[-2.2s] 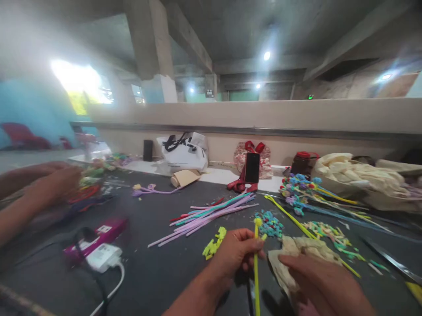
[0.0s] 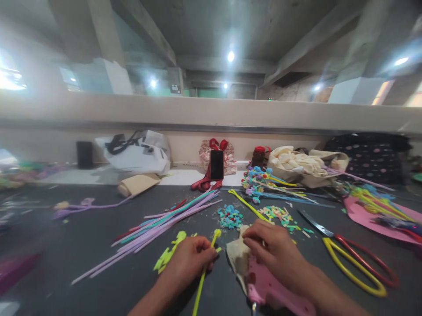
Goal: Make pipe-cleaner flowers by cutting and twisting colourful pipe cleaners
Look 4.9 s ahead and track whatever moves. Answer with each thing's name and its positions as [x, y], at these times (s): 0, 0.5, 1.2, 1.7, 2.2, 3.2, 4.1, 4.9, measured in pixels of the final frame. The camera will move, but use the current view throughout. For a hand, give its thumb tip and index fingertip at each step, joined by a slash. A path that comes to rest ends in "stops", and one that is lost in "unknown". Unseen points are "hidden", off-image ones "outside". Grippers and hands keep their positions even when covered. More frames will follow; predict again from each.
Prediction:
yellow pipe-cleaner stem with bud: [204, 273] [205, 264] [207, 259] [181, 271] [173, 274] [198, 234] stops
short yellow pipe-cleaner piece: [218, 250] [218, 249] [218, 248] [201, 246] stops
left hand: [216, 252]/[213, 261] [215, 251]/[211, 261] [214, 250]/[210, 260] [196, 244]/[195, 250] [188, 218]/[189, 221] [175, 272]/[177, 282] [240, 228]/[240, 237] [244, 233]/[244, 244]
right hand: [246, 242]/[243, 247] [240, 254]/[243, 261] [244, 259]/[235, 260] [244, 248]/[237, 252] [243, 252]/[238, 256] [244, 255]/[242, 263] [275, 183]/[275, 180] [272, 193]/[272, 191]

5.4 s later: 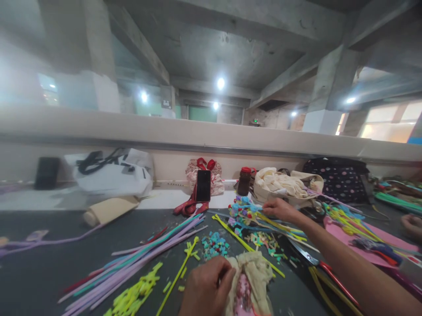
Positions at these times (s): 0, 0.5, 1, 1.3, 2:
blue pipe-cleaner flower: hidden [248, 201] [252, 208] [246, 182] [215, 253]
bunch of multicoloured pipe-cleaner flowers: [248, 214] [247, 216] [243, 223] stops
left hand: [230, 269]/[230, 282] [231, 272]/[232, 285] [236, 277]/[235, 291] [236, 267]/[239, 277] [206, 250]/[216, 242]
right hand: [262, 214]/[263, 214] [254, 217]/[253, 212] [256, 212]/[257, 212] [253, 201]/[257, 213] [224, 288]/outside

